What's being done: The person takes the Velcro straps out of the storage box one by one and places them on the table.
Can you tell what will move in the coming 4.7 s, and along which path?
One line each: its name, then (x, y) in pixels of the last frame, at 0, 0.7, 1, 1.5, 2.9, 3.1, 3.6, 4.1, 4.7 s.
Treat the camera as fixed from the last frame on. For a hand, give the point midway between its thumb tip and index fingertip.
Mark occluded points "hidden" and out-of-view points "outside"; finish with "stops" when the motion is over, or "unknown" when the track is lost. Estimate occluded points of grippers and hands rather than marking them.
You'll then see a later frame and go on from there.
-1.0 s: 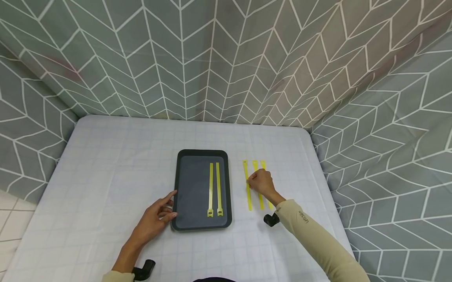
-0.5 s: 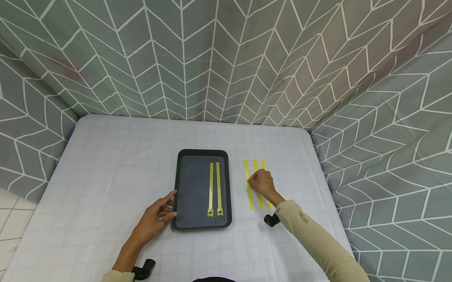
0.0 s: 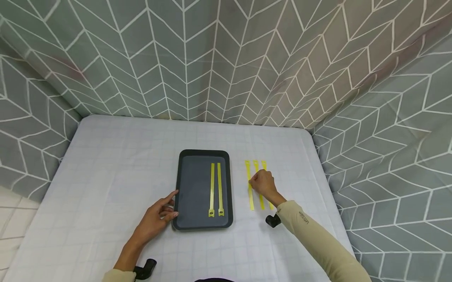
yellow Velcro strap: (250, 186) (240, 177) stops
yellow Velcro strap: (213, 190) (213, 190) (213, 190) (213, 190) (211, 190) (211, 191) (211, 191) (208, 192) (201, 186)
right hand: (249, 184) (246, 180) (241, 176) (225, 174) (210, 193) (209, 194) (208, 193) (203, 194) (200, 186)

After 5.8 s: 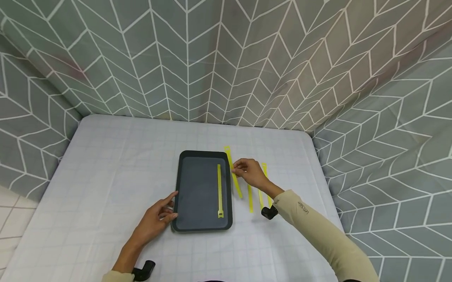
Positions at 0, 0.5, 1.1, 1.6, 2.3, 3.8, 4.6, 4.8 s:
yellow Velcro strap: (232, 170) (239, 180) (241, 186) (242, 187) (242, 188) (237, 193) stops
right hand: (231, 171) (238, 180) (240, 185) (241, 187) (242, 187) (220, 183) (216, 194) (217, 194)

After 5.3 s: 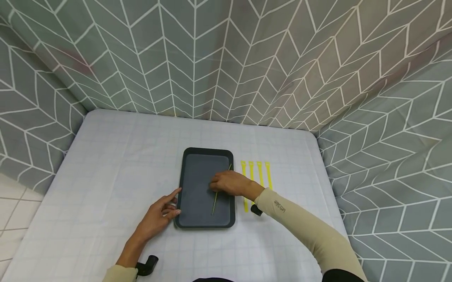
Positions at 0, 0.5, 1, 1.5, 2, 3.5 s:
yellow Velcro strap: (218, 190) (210, 185) (229, 163) (236, 163) (239, 170) (237, 187)
right hand: (213, 193) (209, 184) (224, 160) (234, 160) (238, 166) (235, 182)

